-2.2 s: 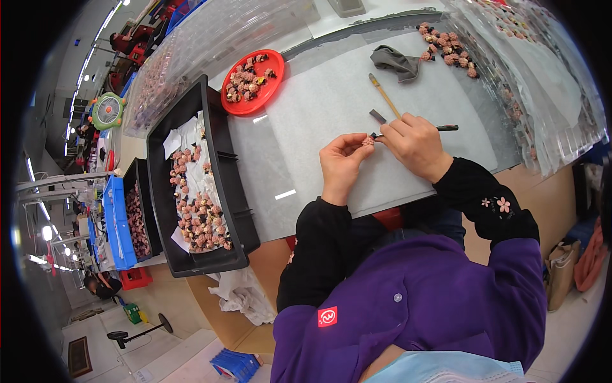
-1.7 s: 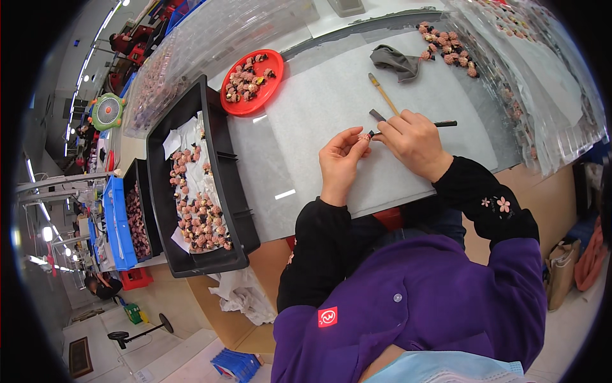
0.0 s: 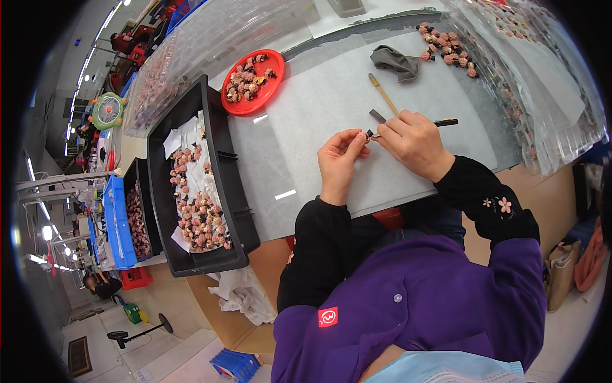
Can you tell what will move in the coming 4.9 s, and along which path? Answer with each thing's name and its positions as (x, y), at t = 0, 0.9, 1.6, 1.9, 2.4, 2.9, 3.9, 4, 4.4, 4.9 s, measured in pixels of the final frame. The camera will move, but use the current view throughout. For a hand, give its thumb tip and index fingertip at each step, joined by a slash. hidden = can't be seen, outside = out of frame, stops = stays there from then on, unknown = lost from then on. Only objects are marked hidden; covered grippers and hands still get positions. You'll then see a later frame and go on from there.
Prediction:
black craft knife: (415, 128) (444, 118) (444, 118) (444, 118) (444, 118) (431, 119) (404, 120) stops
wooden-handled paintbrush: (390, 103) (390, 103) (412, 117) (401, 170) (396, 169) (395, 115) (383, 99) stops
right hand: (385, 138)/(387, 131) (396, 114)/(387, 101) (388, 119)/(384, 107) (382, 156)/(382, 153) (384, 156)/(381, 154) (404, 103)/(386, 89) (382, 130)/(374, 119) (377, 131)/(369, 120) (377, 133)/(372, 123) (376, 135)/(372, 125)

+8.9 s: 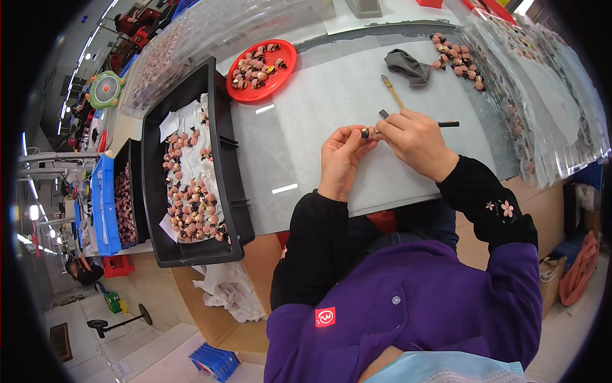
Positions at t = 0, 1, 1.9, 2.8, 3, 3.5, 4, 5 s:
black craft knife: (417, 127) (415, 129) (414, 129) (412, 134) (406, 143) (404, 146) (403, 147) hidden
right hand: (388, 136)/(385, 131) (385, 134)/(382, 129) (383, 133)/(382, 129) (379, 135)/(382, 130) stops

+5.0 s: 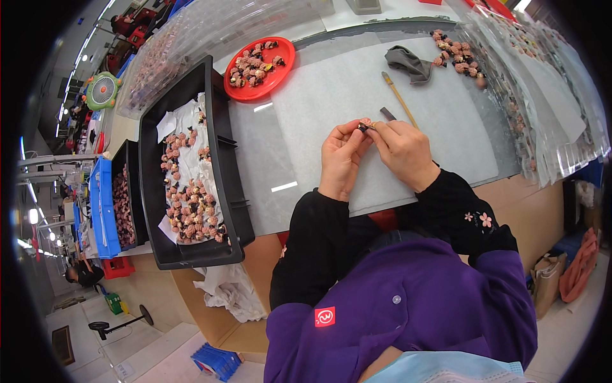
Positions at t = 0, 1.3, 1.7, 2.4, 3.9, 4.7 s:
black craft knife: hidden hidden (406, 145) (406, 145) (401, 146) (448, 107)

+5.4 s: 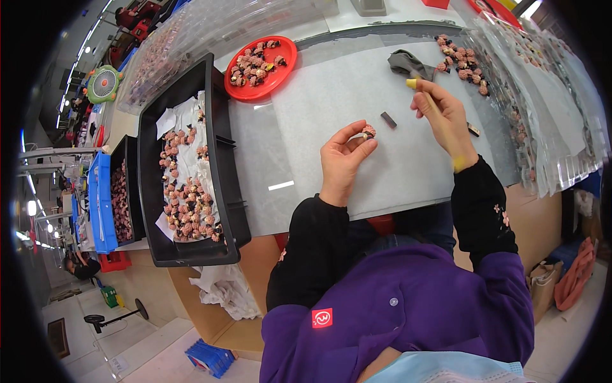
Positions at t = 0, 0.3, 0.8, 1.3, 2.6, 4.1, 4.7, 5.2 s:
small pink and black figurine: (368, 132) (363, 131) (355, 123) (354, 126) (362, 127) (374, 134) stops
black craft knife: (470, 128) (470, 128) (470, 128) (470, 128) (412, 150) (418, 146) (414, 150) (413, 151)
wooden-handled paintbrush: (436, 113) (423, 123) (429, 132) (407, 158) (398, 117) stops
left hand: (374, 144)/(366, 123) (369, 142)/(362, 122) (352, 133)/(348, 116) (353, 133)/(349, 117) (359, 134)/(359, 119) (370, 141)/(370, 122) stops
right hand: (418, 94)/(409, 85) (387, 124)/(382, 128) (387, 135)/(384, 133) (388, 137)/(385, 129) (395, 137)/(392, 129) (387, 142)/(387, 133) stops

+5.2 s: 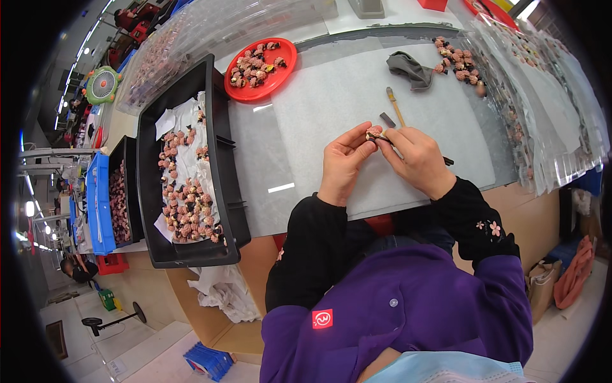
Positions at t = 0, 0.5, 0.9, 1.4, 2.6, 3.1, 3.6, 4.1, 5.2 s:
black craft knife: (413, 148) (417, 146) (421, 134) stops
left hand: (371, 144)/(369, 123) (374, 146)/(370, 123) (361, 132)/(372, 124) stops
right hand: (384, 143)/(386, 135) (386, 141)/(389, 134) (391, 134)/(390, 123) (383, 139)/(386, 132) stops

